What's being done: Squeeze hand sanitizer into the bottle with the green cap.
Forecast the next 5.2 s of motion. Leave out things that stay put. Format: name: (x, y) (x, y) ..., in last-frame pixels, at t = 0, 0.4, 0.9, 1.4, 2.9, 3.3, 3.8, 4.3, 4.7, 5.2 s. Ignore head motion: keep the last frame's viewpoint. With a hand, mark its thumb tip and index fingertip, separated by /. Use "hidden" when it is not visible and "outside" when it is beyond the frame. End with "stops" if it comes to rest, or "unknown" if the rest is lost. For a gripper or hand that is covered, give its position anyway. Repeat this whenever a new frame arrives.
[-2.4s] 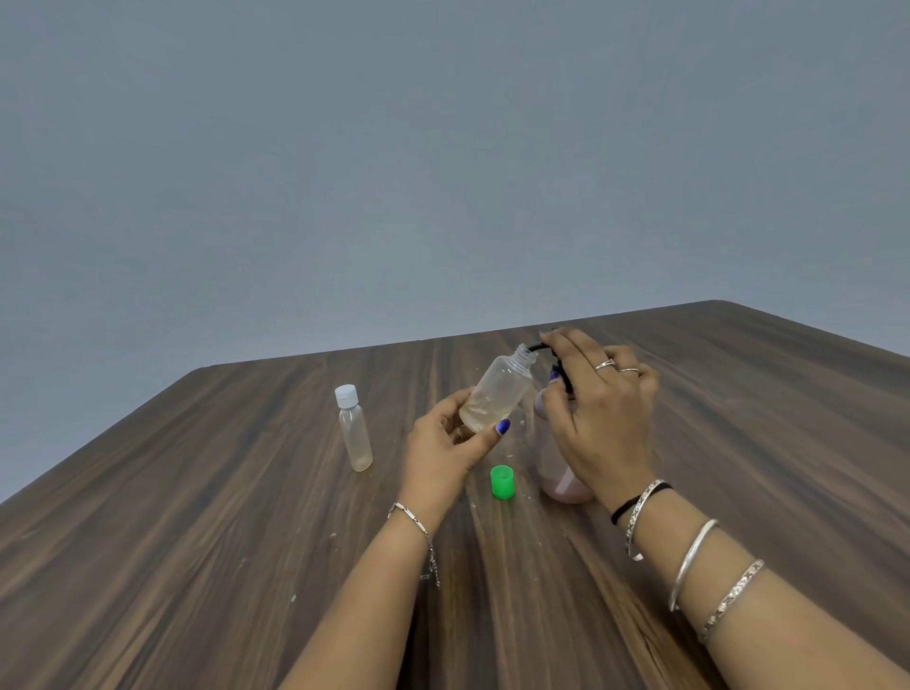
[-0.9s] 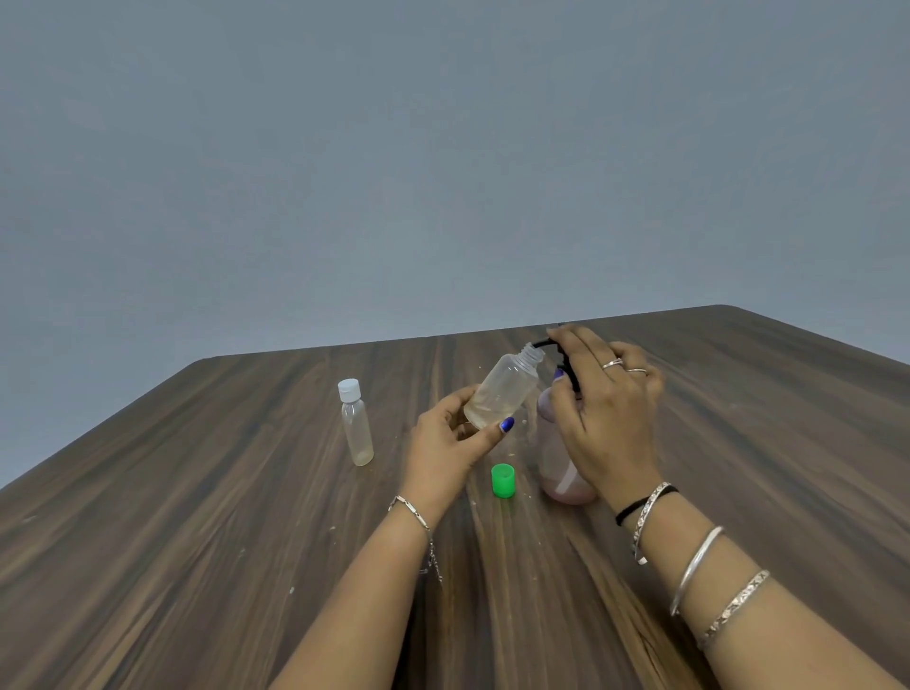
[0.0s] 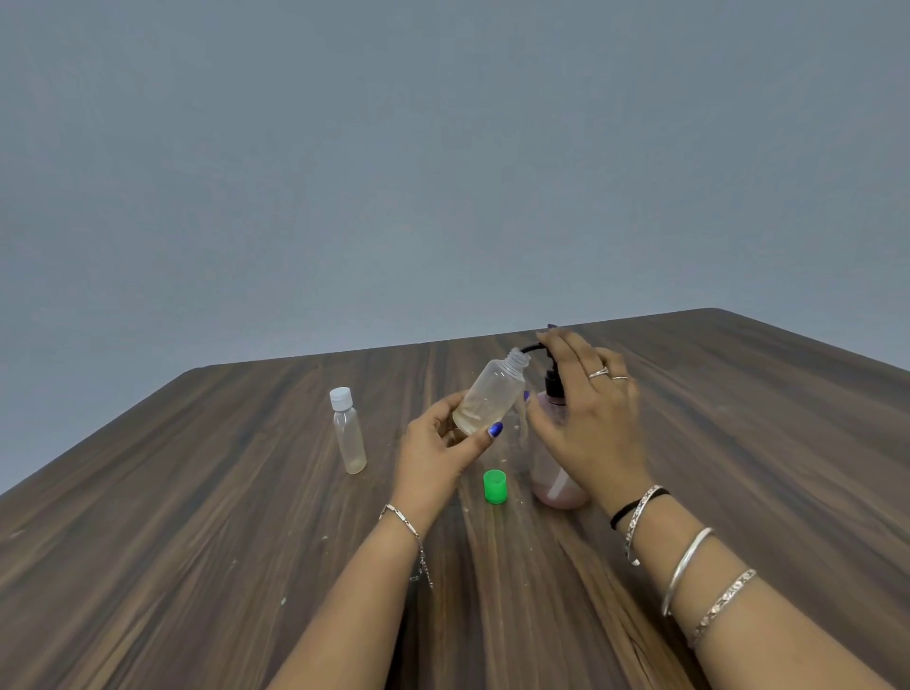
right hand: (534, 391)/(545, 334) (519, 411)/(540, 337) (516, 412)/(546, 325) (518, 408)/(539, 349) stops

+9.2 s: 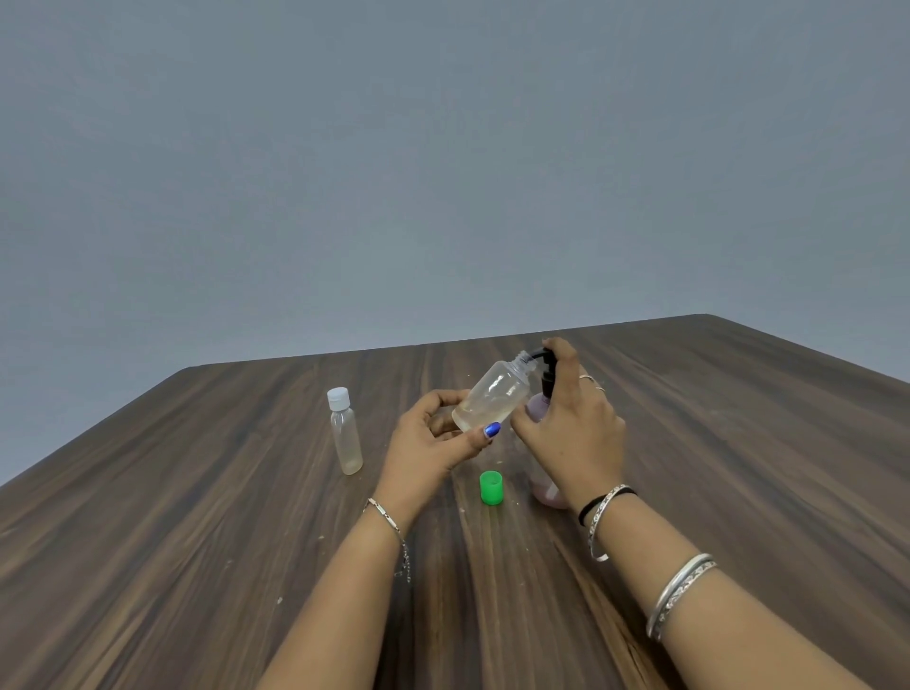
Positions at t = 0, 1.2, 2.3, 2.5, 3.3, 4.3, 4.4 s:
right hand: (522, 396)/(551, 340) (522, 393)/(555, 345) (529, 387)/(559, 331) (545, 367)/(535, 374) (553, 325)/(537, 390) (558, 349)/(545, 383) (554, 343)/(539, 381)

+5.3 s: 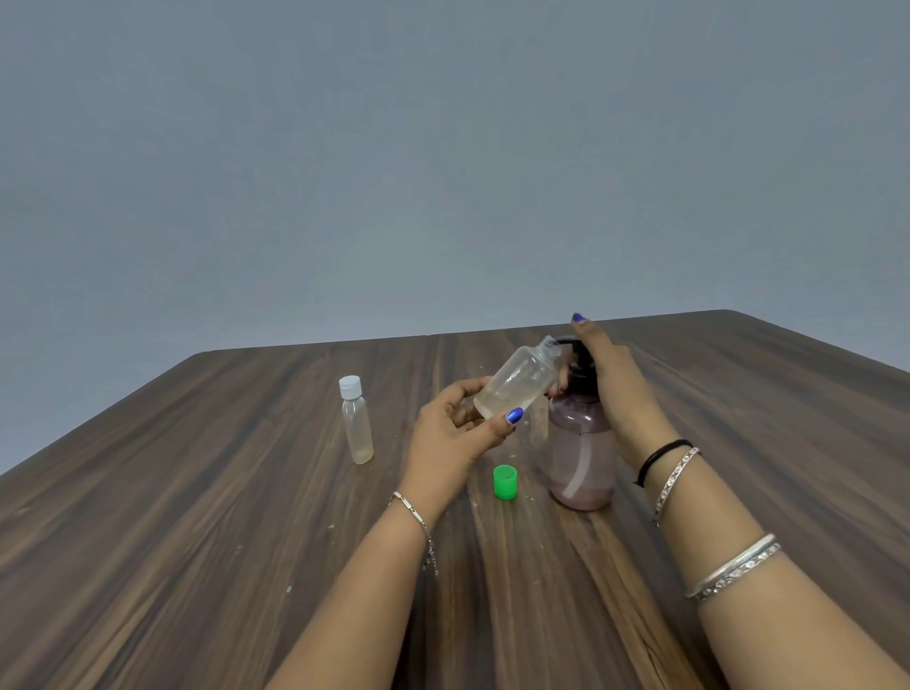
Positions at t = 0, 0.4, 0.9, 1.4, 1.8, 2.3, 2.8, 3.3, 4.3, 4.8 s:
right hand: (571, 316)/(556, 383) (569, 327)/(562, 386) (566, 341)/(564, 388) (573, 330)/(563, 387) (572, 314)/(554, 383) (560, 331)/(558, 383) (554, 326)/(548, 336) (550, 335)/(547, 339) (550, 327)/(550, 342) (549, 335)/(550, 339)

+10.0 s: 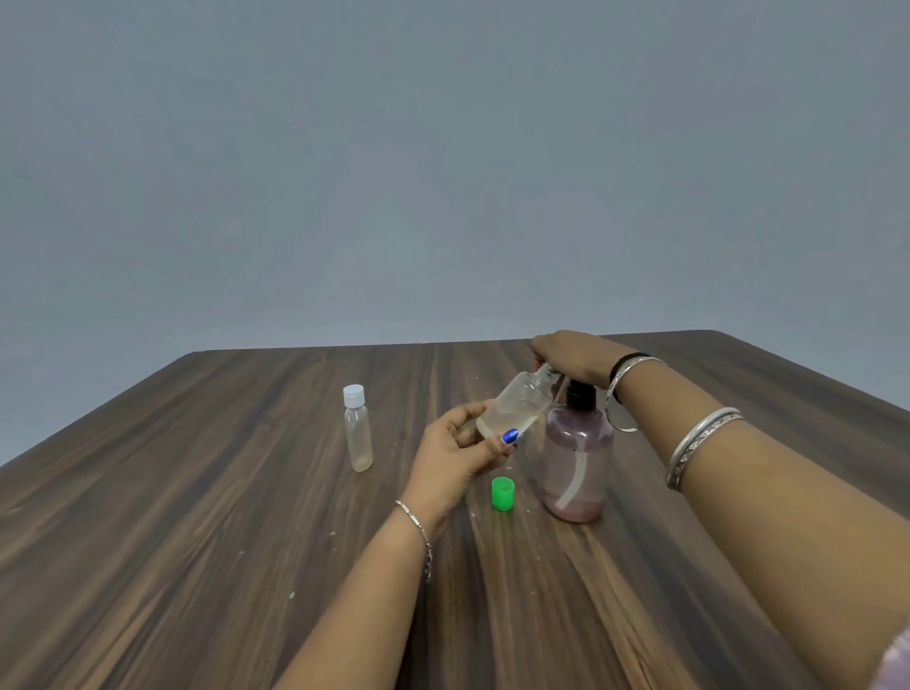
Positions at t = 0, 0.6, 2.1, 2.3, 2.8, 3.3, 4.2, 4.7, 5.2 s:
right hand: (540, 350)/(544, 372) (541, 356)/(543, 372) (538, 349)/(535, 362) (537, 354)/(536, 369) (537, 352)/(542, 364) (537, 349)/(536, 367) (533, 348)/(533, 367) (535, 343)/(533, 357) (539, 337)/(533, 370)

